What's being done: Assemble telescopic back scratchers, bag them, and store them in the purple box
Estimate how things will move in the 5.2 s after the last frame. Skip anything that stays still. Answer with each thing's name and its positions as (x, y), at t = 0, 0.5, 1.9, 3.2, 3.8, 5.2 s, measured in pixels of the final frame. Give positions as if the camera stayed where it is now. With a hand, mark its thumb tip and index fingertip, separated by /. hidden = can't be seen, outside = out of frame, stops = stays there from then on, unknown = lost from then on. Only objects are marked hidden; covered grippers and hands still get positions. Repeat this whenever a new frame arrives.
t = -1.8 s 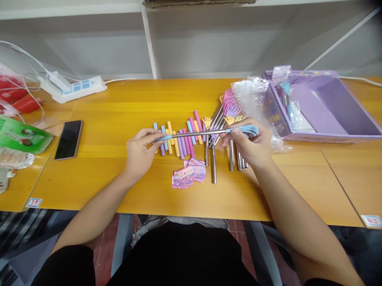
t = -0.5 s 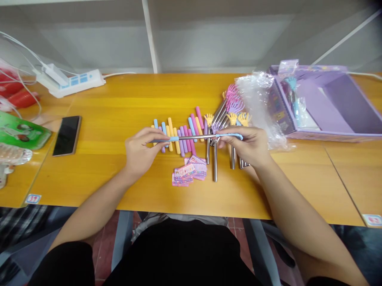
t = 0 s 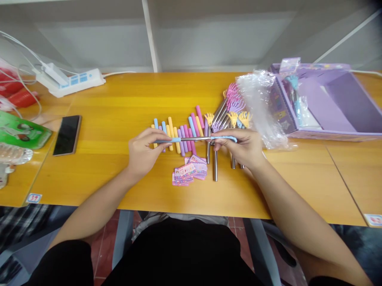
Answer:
blue-claw telescopic back scratcher: (199, 139) (196, 142) (193, 146) (200, 156) (202, 168) (208, 175)
blue handle grip: (169, 141) (171, 143) (174, 147) (175, 154) hidden (121, 177)
left hand: (171, 142)/(171, 140) (174, 144)/(173, 143) (177, 149)/(176, 147) (178, 156)/(177, 152) (165, 172)/(179, 165) (118, 179)/(127, 173)
right hand: (215, 140)/(212, 137) (212, 143)/(206, 140) (206, 147)/(200, 144) (221, 155)/(219, 159) (226, 168)/(223, 173) (298, 174)/(297, 173)

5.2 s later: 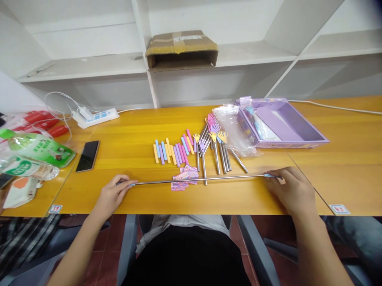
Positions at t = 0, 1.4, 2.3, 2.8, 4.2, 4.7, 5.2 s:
blue-claw telescopic back scratcher: (200, 180) (188, 189) (191, 187) (204, 177) (198, 178) (190, 186) (188, 188)
blue handle grip: (132, 184) (176, 190) (180, 188) (134, 176) (159, 182) (179, 187) (175, 189)
left hand: (130, 185)/(136, 182) (175, 190)/(180, 187) (176, 189)/(182, 186) (135, 178)/(136, 177) (155, 186)/(160, 181) (177, 191)/(183, 185) (175, 190)/(180, 184)
right hand: (271, 176)/(269, 175) (202, 189)/(199, 191) (205, 185)/(203, 188) (269, 175)/(273, 179) (240, 172)/(240, 176) (201, 182)/(202, 190) (199, 185)/(200, 190)

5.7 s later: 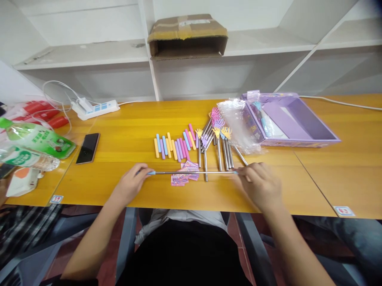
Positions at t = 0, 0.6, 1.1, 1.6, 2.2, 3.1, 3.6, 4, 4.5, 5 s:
blue-claw telescopic back scratcher: (194, 173) (206, 173) (207, 172) (192, 175) (178, 130) (184, 140) (201, 137) (192, 152) (188, 157) (175, 148)
blue handle grip: (150, 173) (136, 173) (137, 172) (183, 176) (171, 141) (176, 159) (190, 150) (189, 151) (187, 153) (186, 155)
clear plastic bag: hidden hidden hidden hidden (234, 116) (170, 127) (161, 123) (134, 123) (143, 127) (141, 127)
left hand: (148, 174)/(152, 170) (134, 174)/(136, 173) (132, 175)/(136, 173) (179, 180)/(183, 181) (170, 145)/(170, 141) (186, 161)/(187, 160) (185, 159)/(181, 163) (161, 136)/(161, 139) (165, 138)/(163, 144) (160, 136)/(160, 140)
right hand: (237, 171)/(239, 176) (278, 170)/(283, 174) (278, 169)/(281, 174) (205, 174)/(204, 180) (230, 130)/(243, 127) (190, 154)/(188, 149) (199, 139)/(195, 143) (192, 154)/(193, 169) (189, 156)/(189, 173) (188, 156)/(185, 159)

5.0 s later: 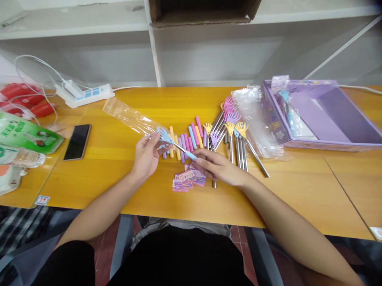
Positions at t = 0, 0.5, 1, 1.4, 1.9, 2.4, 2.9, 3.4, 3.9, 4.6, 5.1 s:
blue-claw telescopic back scratcher: (179, 148) (166, 138) (163, 142) (163, 136) (168, 141) (172, 141) (176, 142) (184, 197) (189, 215) (186, 216) (186, 215)
blue handle grip: (192, 156) (186, 149) (179, 153) (176, 150) (181, 158) (187, 158) (187, 162) (185, 219) (188, 233) (185, 232) (185, 231)
clear plastic bag: (136, 121) (133, 116) (162, 140) (161, 133) (161, 133) (166, 135) (171, 133) (185, 203) (189, 208) (186, 205) (186, 205)
pink label card: hidden hidden hidden hidden hidden hidden hidden hidden hidden (204, 150) (193, 161)
left hand: (161, 133)/(160, 137) (160, 131)/(162, 135) (184, 154)/(183, 156) (187, 158)/(185, 156) (193, 172)/(193, 168) (192, 168)/(189, 161) (192, 170)/(190, 162) (188, 163)/(184, 157) (196, 186)/(188, 186) (190, 165)/(185, 177) (192, 167)/(193, 172)
right hand: (195, 160)/(190, 161) (197, 158)/(194, 156) (193, 173)/(195, 155) (195, 168)/(193, 168) (191, 167)/(192, 159) (192, 162)/(196, 161) (195, 169)/(198, 166) (203, 205)/(200, 197) (190, 181)/(188, 172) (208, 149)/(206, 152) (197, 162)/(199, 162)

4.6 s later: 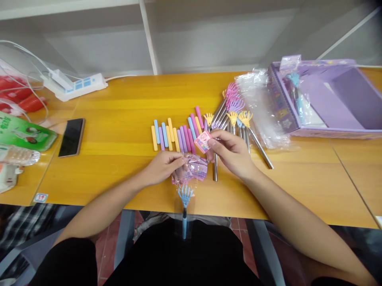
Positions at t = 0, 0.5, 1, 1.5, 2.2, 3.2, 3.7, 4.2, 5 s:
blue-claw telescopic back scratcher: (185, 211) (185, 211) (186, 211) (186, 211) (187, 211) (190, 209) (189, 210) (190, 210) (191, 199)
blue handle grip: (184, 228) (184, 228) (184, 228) (184, 228) (185, 228) (185, 228) (185, 229) (186, 228) (192, 217)
clear plastic bag: (185, 200) (185, 201) (186, 201) (187, 200) (188, 199) (190, 198) (190, 200) (190, 201) (190, 193)
pink label card: (204, 142) (192, 155) (190, 160) (192, 163) (191, 164) (193, 171) (192, 170) (193, 169) (185, 156)
left hand: (189, 159)/(184, 171) (191, 161)/(192, 166) (194, 178)/(195, 165) (195, 177)/(191, 168) (194, 176)/(193, 160) (197, 183)/(195, 167) (196, 180)/(192, 172) (194, 176)/(190, 165) (188, 179)/(189, 154)
right hand: (208, 141)/(206, 144) (197, 156)/(199, 155) (196, 161)/(197, 158) (194, 166)/(190, 157) (197, 154)/(203, 160) (199, 153)/(205, 159) (200, 158)/(209, 168) (196, 175)/(206, 177) (204, 202)/(197, 190)

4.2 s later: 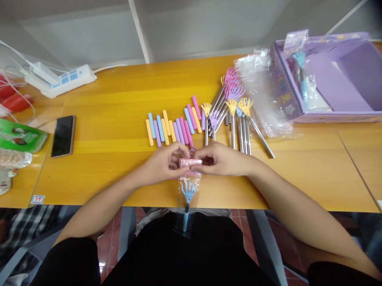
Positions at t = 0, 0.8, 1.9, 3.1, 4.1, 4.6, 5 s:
blue-claw telescopic back scratcher: (187, 206) (188, 195) hidden (310, 74) stops
blue handle grip: (186, 222) (191, 211) hidden (312, 90) stops
clear plastic bag: (188, 197) (187, 189) hidden (308, 69) stops
pink label card: (190, 164) (180, 151) hidden (302, 34) stops
yellow-claw telescopic back scratcher: (233, 126) (233, 126) (233, 126) (233, 126) (233, 126) (230, 131) (260, 118)
yellow handle grip: (149, 133) (149, 133) (149, 133) (149, 133) (149, 133) (144, 130) (150, 119)
left hand: (191, 171)/(187, 160) (184, 175)/(185, 148) (175, 147)/(169, 139) (140, 128)/(140, 120) (132, 124)/(121, 122) (147, 131)/(140, 130) (150, 127)/(151, 121)
right hand: (193, 170)/(204, 171) (202, 198)/(195, 185) unknown

